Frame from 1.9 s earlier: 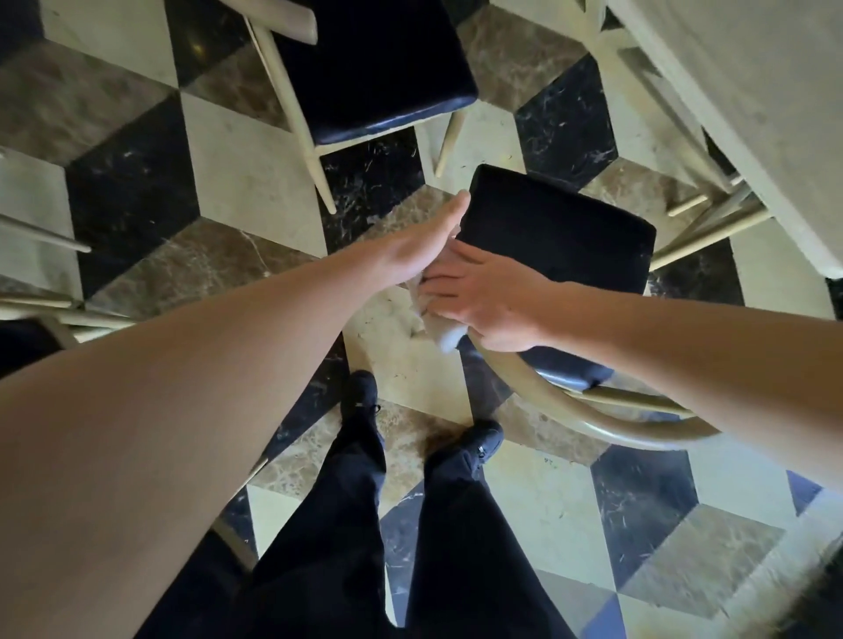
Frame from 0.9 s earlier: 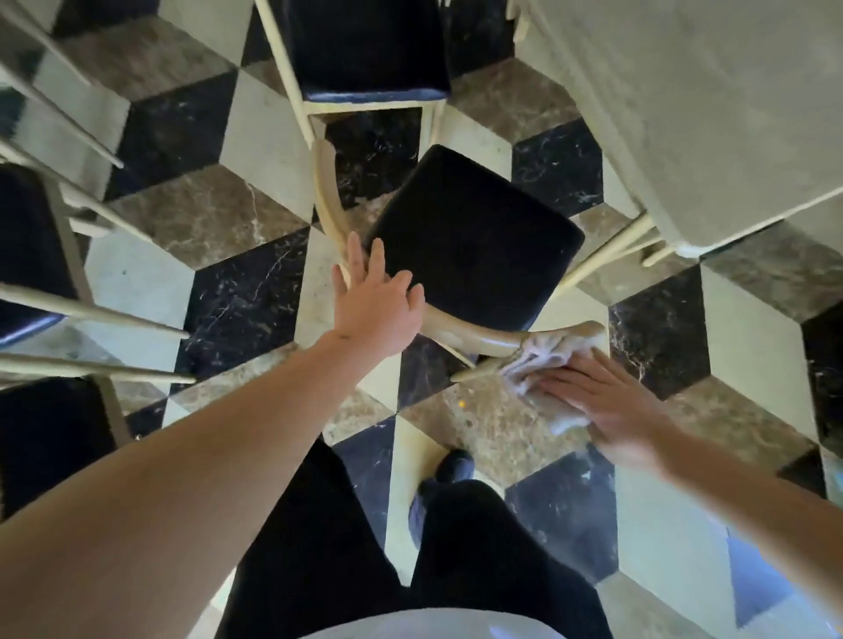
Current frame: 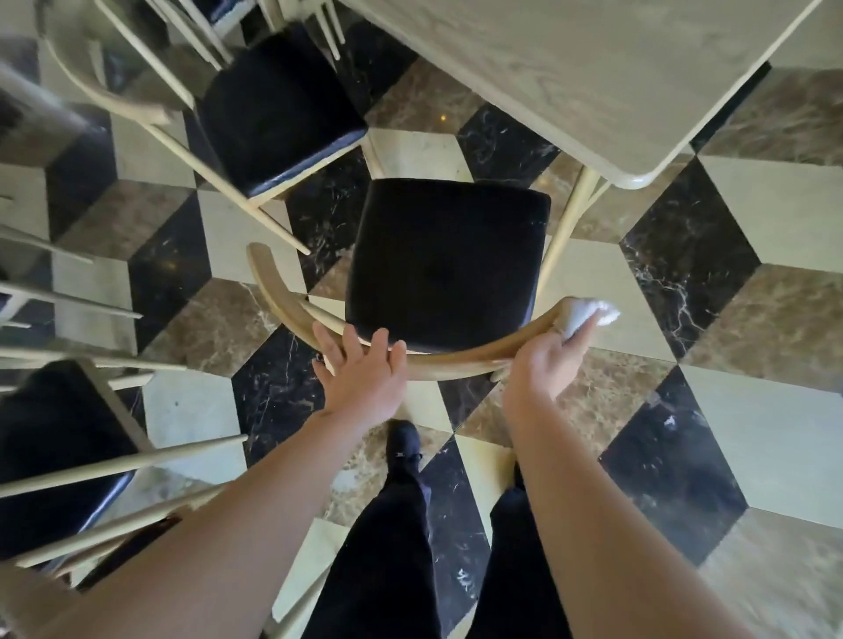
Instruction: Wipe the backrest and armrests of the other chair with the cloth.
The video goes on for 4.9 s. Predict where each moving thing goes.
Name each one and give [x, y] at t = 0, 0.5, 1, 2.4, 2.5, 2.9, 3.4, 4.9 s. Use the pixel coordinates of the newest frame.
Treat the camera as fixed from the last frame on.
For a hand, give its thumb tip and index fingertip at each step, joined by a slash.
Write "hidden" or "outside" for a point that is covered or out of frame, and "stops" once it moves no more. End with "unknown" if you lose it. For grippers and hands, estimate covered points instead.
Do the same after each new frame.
small white cloth: [577, 319] [397, 329] hidden [307, 303] [310, 304] [322, 308] hidden hidden
left hand: [395, 343]/[385, 329] [270, 274]/[269, 255] [275, 228]/[285, 228] [286, 237]/[290, 256] [287, 237]/[291, 253] [285, 235]/[294, 246] [286, 234]/[295, 244] [525, 306]/[511, 301]
right hand: [559, 343]/[600, 310] [373, 347]/[362, 328] [312, 305]/[285, 283] [323, 320]/[298, 311] [311, 316]/[293, 313] [343, 320]/[320, 315] [314, 302]/[290, 298] unknown

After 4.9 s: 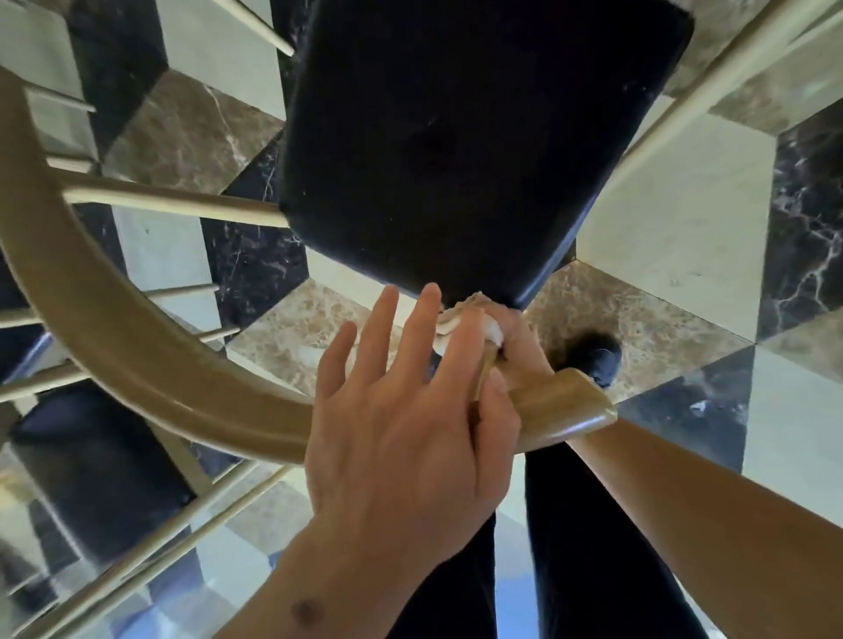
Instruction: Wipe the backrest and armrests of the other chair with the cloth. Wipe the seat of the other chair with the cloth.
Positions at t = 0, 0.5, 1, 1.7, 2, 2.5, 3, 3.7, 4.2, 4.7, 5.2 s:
small white cloth: hidden hidden hidden [508, 267] outside outside outside [631, 11] outside [480, 57] [591, 165]
left hand: [479, 366]/[471, 318] [476, 378]/[466, 312] [473, 379]/[464, 316] [519, 389]/[516, 360] [321, 84]/[340, 55] [361, 101]/[348, 50] [371, 96]/[345, 36] [368, 87]/[331, 22] [353, 109]/[353, 67] [359, 106]/[337, 32] [354, 140]/[339, 84]

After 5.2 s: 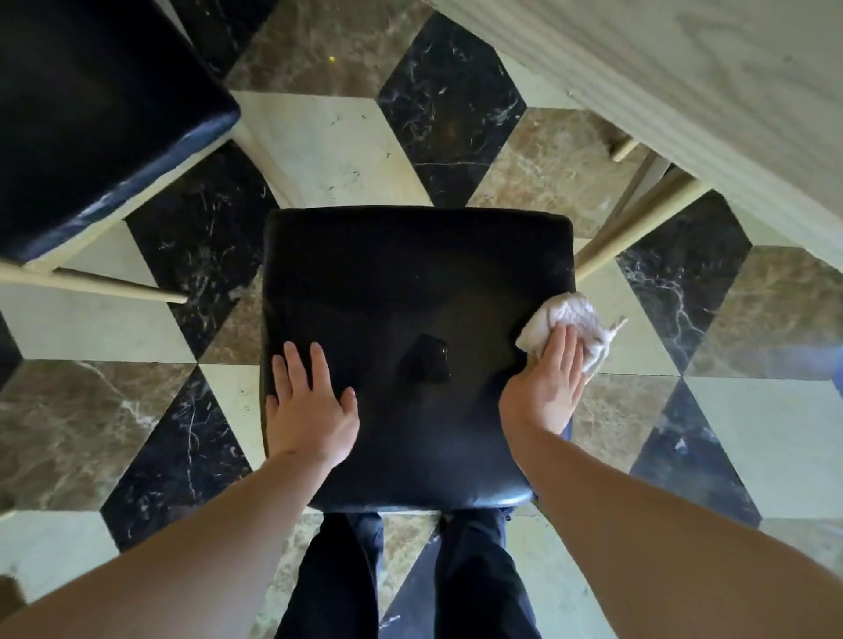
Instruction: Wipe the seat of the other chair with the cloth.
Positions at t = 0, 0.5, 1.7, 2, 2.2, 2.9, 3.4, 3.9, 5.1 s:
small white cloth: [566, 329] [384, 324] [280, 376] [332, 487] [388, 481] [381, 470] [479, 377] [488, 484] [500, 289]
left hand: [347, 384]/[311, 340] [262, 382]/[260, 338] [340, 281]/[343, 219] [350, 351]/[365, 266] [348, 357]/[362, 268] [351, 358]/[364, 267] [441, 393]/[457, 314] [445, 393]/[433, 319] [416, 385]/[418, 324]
right hand: [537, 368]/[567, 325] [362, 373]/[370, 313] [287, 425]/[259, 393] [379, 524]/[323, 511] [439, 478]/[393, 487] [423, 496]/[379, 489] [526, 381]/[489, 380] [535, 503]/[489, 511] [537, 304]/[509, 301]

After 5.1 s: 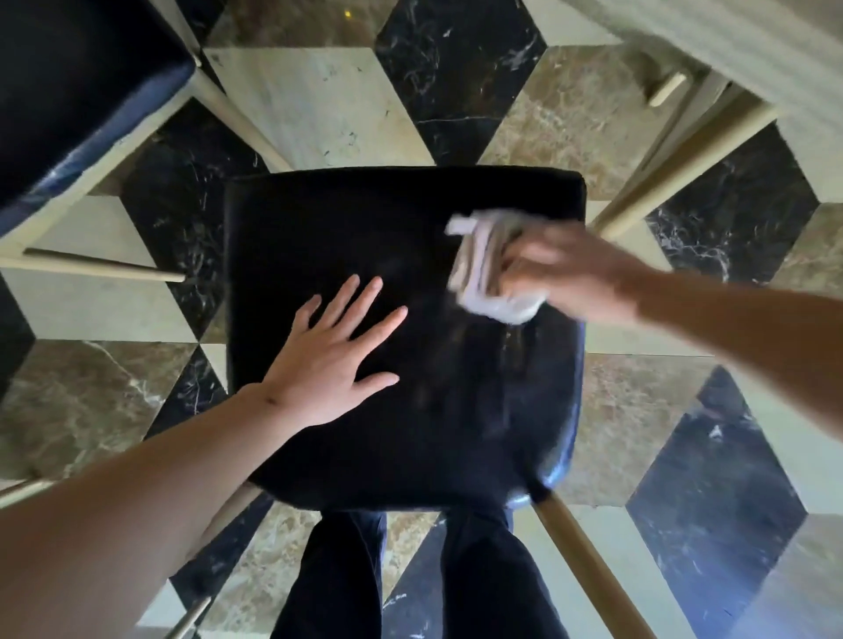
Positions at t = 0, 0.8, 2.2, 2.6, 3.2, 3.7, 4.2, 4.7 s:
small white cloth: [495, 265] [241, 350] [479, 502] [493, 259] [562, 333] [526, 422] [511, 439] [479, 479]
left hand: [396, 377]/[399, 308] [261, 214]/[272, 180] [367, 296]/[331, 234] [408, 361]/[388, 286] [409, 364]/[386, 287] [414, 363]/[393, 286] [387, 386]/[392, 313] [405, 499]/[464, 367]
right hand: [540, 283]/[506, 279] [264, 402]/[207, 378] [535, 507]/[510, 514] [560, 267]/[503, 254] [568, 390]/[558, 332] [500, 489]/[520, 418] [473, 501]/[500, 444] [496, 471]/[467, 441]

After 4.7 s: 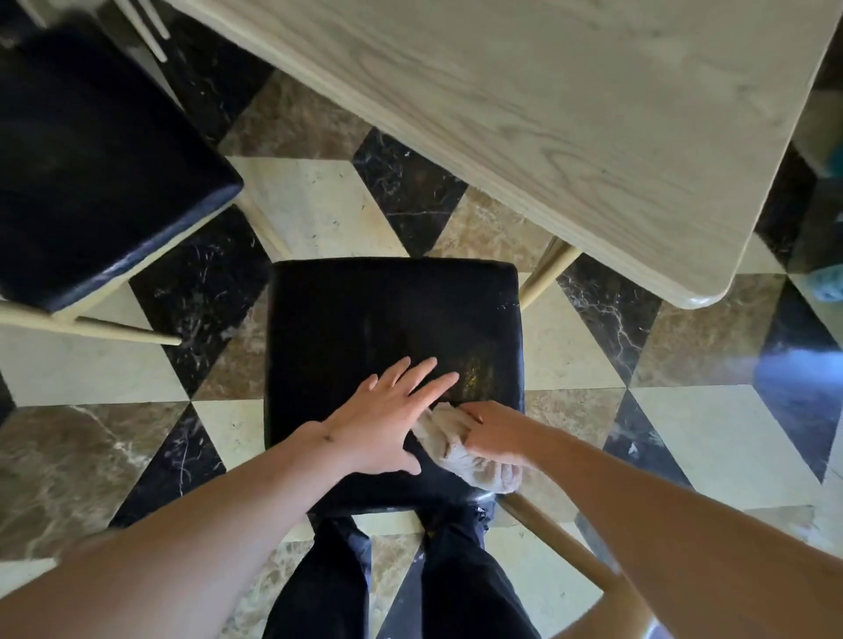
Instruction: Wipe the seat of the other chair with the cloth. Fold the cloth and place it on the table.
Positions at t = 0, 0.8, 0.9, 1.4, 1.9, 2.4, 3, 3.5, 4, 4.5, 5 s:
small white cloth: [464, 448] hidden hidden hidden hidden hidden outside outside outside outside outside

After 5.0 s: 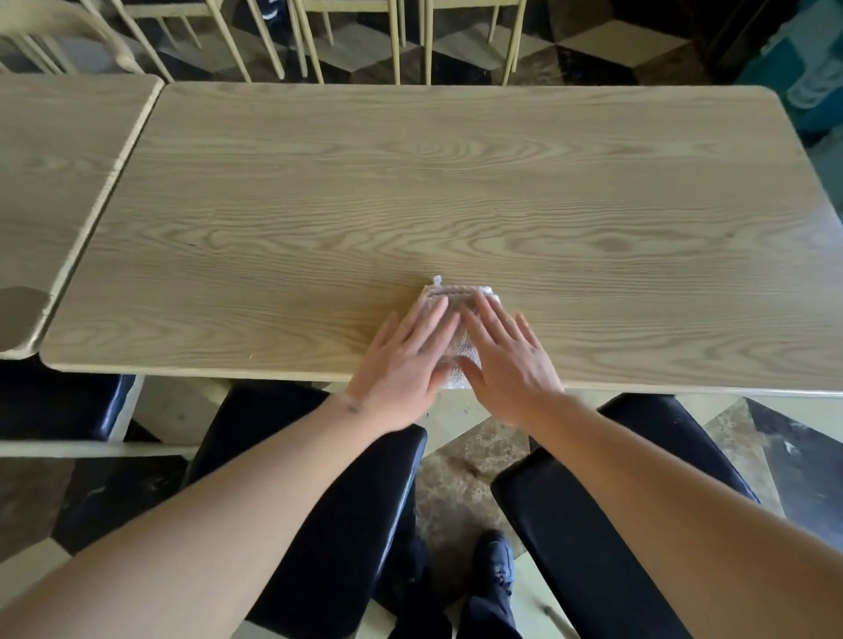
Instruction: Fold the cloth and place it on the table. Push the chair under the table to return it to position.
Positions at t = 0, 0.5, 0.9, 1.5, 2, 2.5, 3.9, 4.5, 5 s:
wooden chair with black seat: [316, 507] [316, 507] [316, 507] [316, 507] [316, 507] [279, 505] [303, 473] [318, 434] [320, 405]
left hand: [453, 369]/[453, 311] [440, 376]/[437, 301] [334, 576]/[315, 496] outside outside outside [54, 601]/[19, 555] [105, 523]/[65, 485] [132, 462]/[85, 432]
right hand: [456, 353]/[465, 299] [459, 368]/[483, 293] [383, 598]/[429, 516] outside outside outside outside [366, 560]/[400, 546] [374, 482]/[402, 469]

